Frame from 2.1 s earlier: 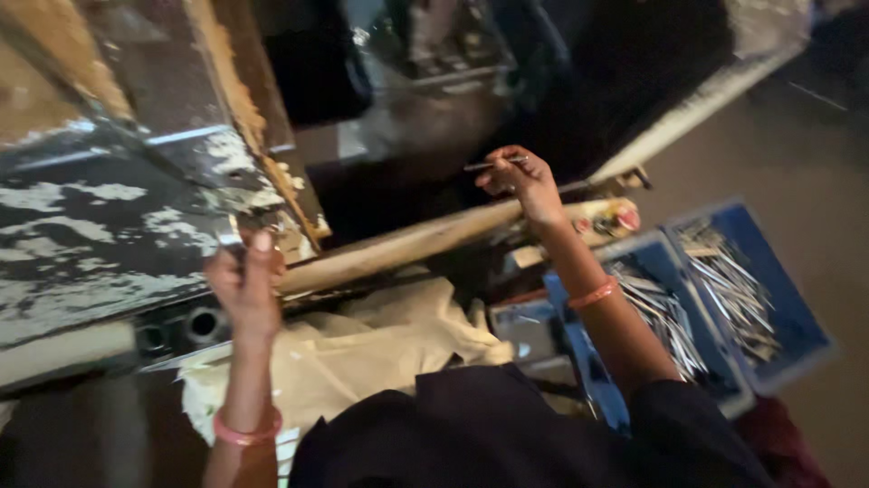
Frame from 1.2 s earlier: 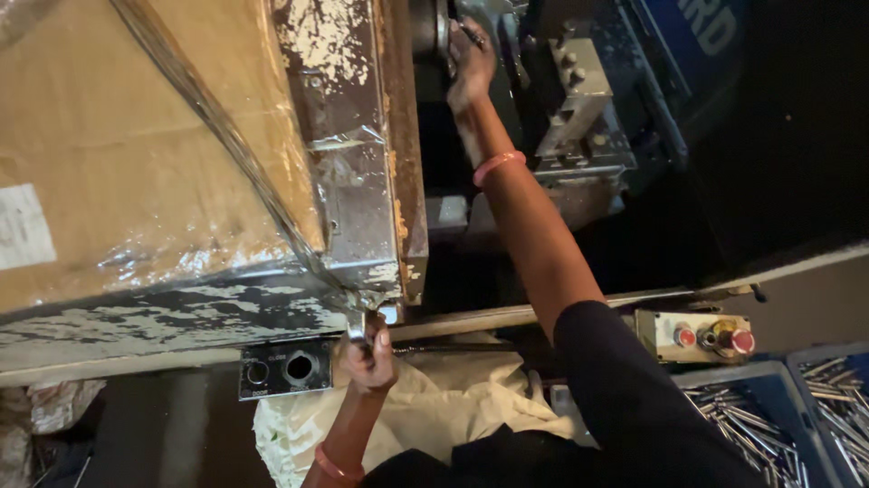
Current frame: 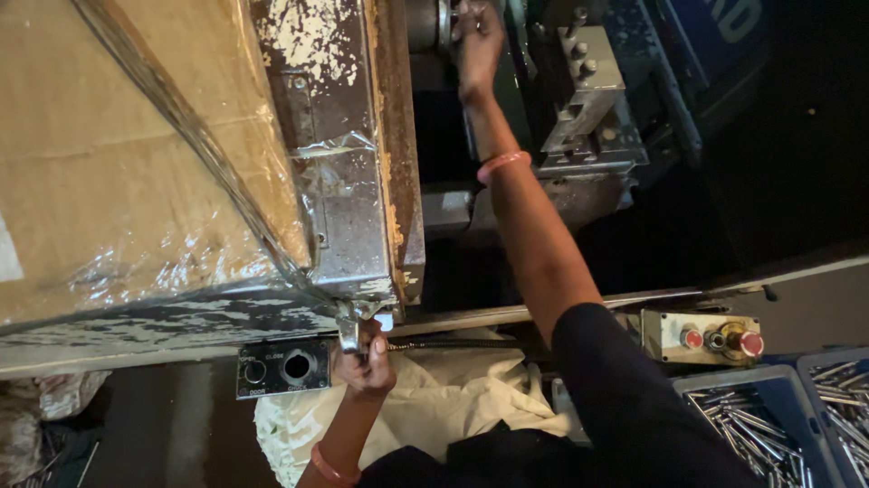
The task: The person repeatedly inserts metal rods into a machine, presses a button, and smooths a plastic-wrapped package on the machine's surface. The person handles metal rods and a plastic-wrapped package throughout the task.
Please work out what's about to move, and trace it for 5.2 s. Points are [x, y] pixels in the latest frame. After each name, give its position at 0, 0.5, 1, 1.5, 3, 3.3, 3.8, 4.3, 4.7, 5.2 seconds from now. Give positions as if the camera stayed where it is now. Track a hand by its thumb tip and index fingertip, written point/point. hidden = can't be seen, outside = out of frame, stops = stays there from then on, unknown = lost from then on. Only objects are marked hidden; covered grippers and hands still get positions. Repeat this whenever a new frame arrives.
sliding machine door with plastic-wrapped cardboard cover: [176, 197] [172, 250] [172, 250] [172, 250] [283, 248] [330, 237] [411, 224] [449, 224] [570, 120] [570, 120]
black rotary selector knob: [254, 370] [256, 379] [257, 386] [258, 392] hidden hidden [287, 363] stops
left hand: [378, 337]/[376, 329] [317, 383]/[299, 367] [257, 379]/[243, 393] [254, 380]/[270, 394] [357, 320]/[286, 287] [376, 309]/[303, 274] [585, 297]/[521, 247] [717, 302]/[685, 224] [643, 199]/[645, 154] unknown
right hand: [464, 3]/outside [454, 22]/[451, 16] [474, 19]/[464, 20] [482, 15]/[468, 20] [548, 213]/[557, 198] [651, 277]/[664, 267] [658, 290]/[685, 264] [835, 326]/[857, 319] [858, 185]/outside [709, 69]/[725, 52]

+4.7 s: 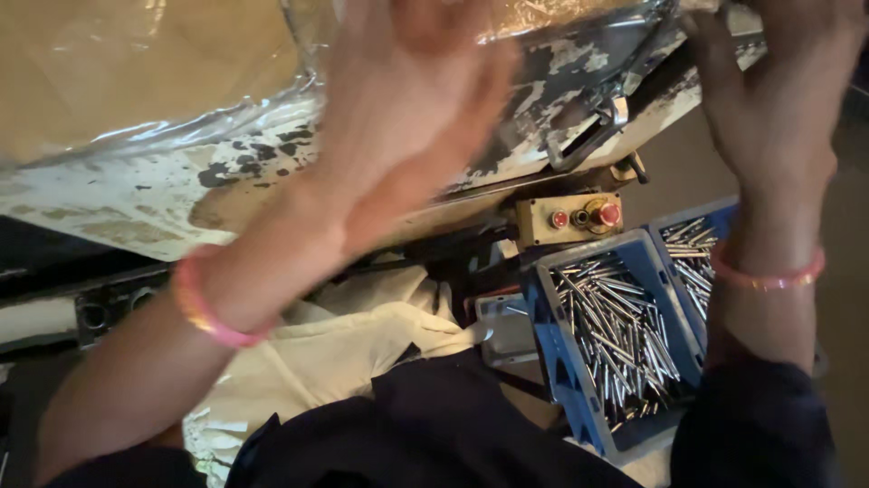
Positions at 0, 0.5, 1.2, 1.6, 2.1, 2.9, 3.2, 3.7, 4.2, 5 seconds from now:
right hand: [711, 57]/[725, 47] outside outside outside outside outside outside outside outside outside

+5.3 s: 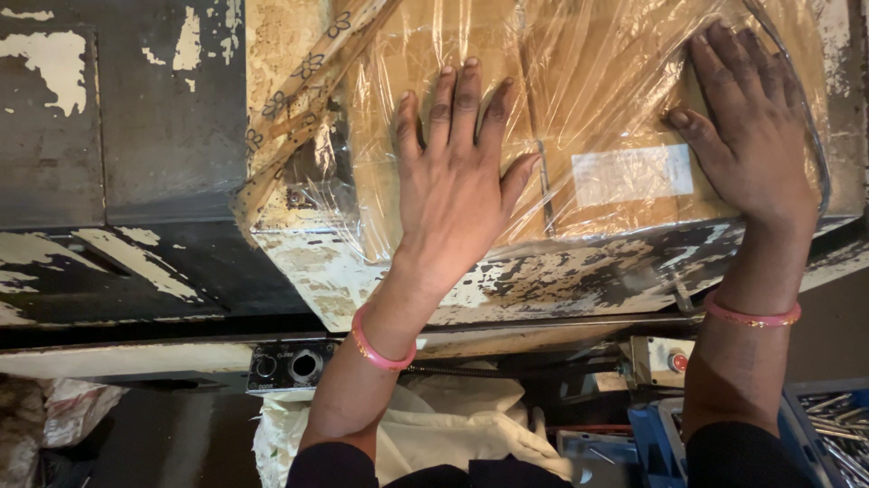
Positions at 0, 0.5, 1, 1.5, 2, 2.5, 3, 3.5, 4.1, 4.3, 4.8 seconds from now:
sliding machine door with plastic-wrapped cardboard cover: [540, 160] [540, 160] [540, 160] [540, 160] [540, 160] [540, 160] [540, 160] [540, 160] [525, 245] [527, 251] [500, 246]
left hand: [537, 157]/[499, 82] [536, 157]/[498, 81] [536, 155]/[498, 80] [536, 155]/[498, 81] [536, 152]/[498, 79] [536, 150]/[499, 78] [512, 159]/[470, 84] [588, 267]/[599, 239] [675, 269]/[659, 246] [691, 264]/[679, 255] [680, 263]/[661, 261]
right hand: [669, 112]/[703, 43] [671, 112]/[702, 44] [671, 112]/[699, 43] [670, 108]/[698, 36] [667, 109]/[695, 36] [671, 108]/[696, 41] [672, 134]/[691, 103] [688, 288]/[699, 256] [684, 402]/[675, 382] [679, 407]/[668, 388] [689, 383]/[684, 369]

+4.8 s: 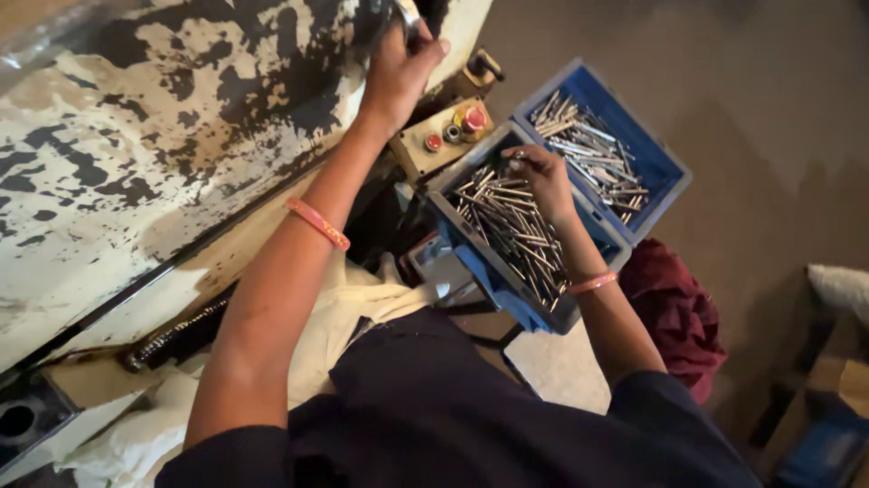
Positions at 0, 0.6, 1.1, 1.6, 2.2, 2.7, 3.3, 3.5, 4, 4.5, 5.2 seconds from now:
sliding machine door with plastic-wrapped cardboard cover: [183, 129] outside outside outside outside outside outside outside outside stops
metal rod: [517, 163] [469, 114] [358, 122] outside outside outside outside outside hidden hidden hidden
black rotary selector knob: outside outside outside outside outside outside outside outside outside [36, 415] [54, 409]
left hand: [443, 40]/[426, 47] [139, 189]/[119, 193] [12, 253]/[19, 269] [71, 267]/[85, 291] [95, 287]/[87, 287] [98, 289]/[100, 291] [100, 287]/[99, 287] [95, 289]/[91, 289] [43, 338]/[6, 337] [43, 404]/[42, 426] [46, 415]/[83, 409]
right hand: [513, 165]/[505, 155] [468, 115]/[462, 118] [356, 133]/[354, 132] outside outside outside outside outside outside outside outside

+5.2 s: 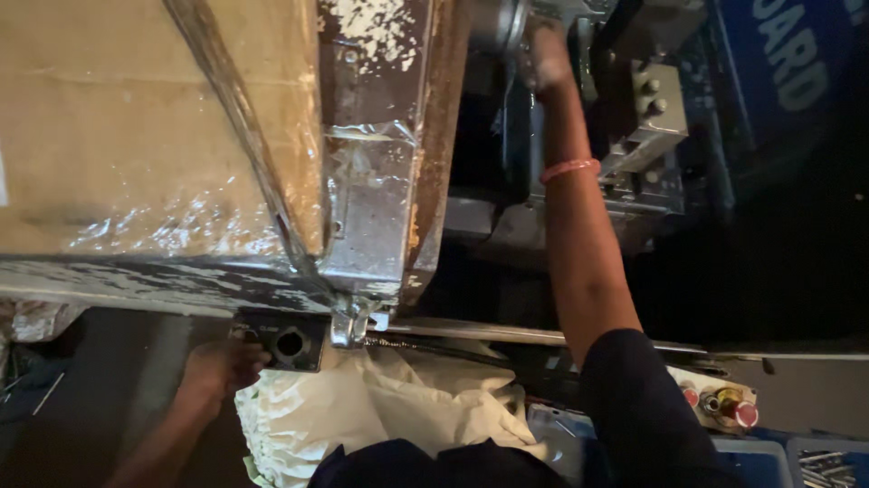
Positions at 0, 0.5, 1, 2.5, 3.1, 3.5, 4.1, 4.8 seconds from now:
sliding machine door with plastic-wrapped cardboard cover: [190, 163] [190, 163] [190, 163] [411, 249] [471, 226] [535, 219] [645, 195] [645, 195]
black rotary selector knob: [247, 339] [243, 338] [246, 329] [289, 347] stops
left hand: [240, 339]/[256, 350] [250, 340]/[239, 330] [262, 338]/[232, 331] [437, 307]/[394, 260] [690, 339]/[667, 303] [742, 336]/[800, 300] [649, 178]/[580, 76] [638, 189]/[582, 84]
right hand: [531, 18]/[517, 32] [530, 9]/[517, 30] [555, 23]/[527, 69] [649, 344]/[674, 337] [844, 405]/[841, 401] outside [755, 162]/[790, 110] [763, 163]/[827, 64]

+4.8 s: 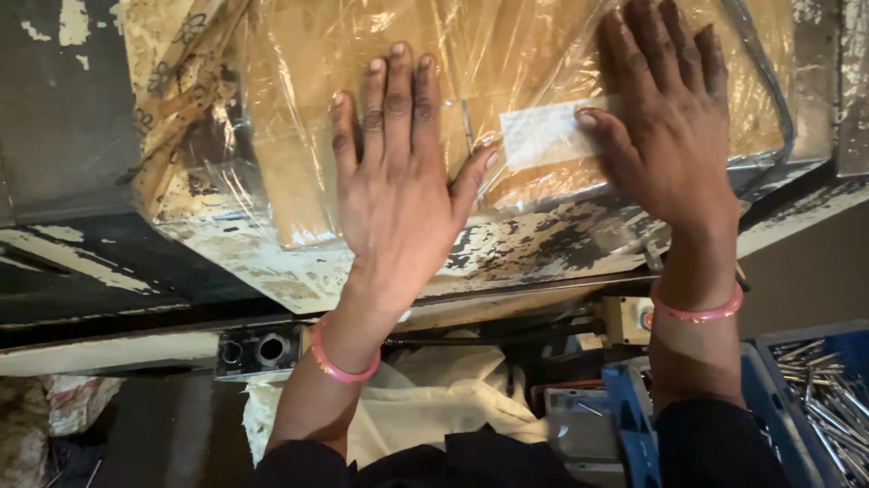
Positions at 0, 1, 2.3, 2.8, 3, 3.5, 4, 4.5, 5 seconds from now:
left hand: [491, 148]/[415, 62] [488, 148]/[426, 66] stops

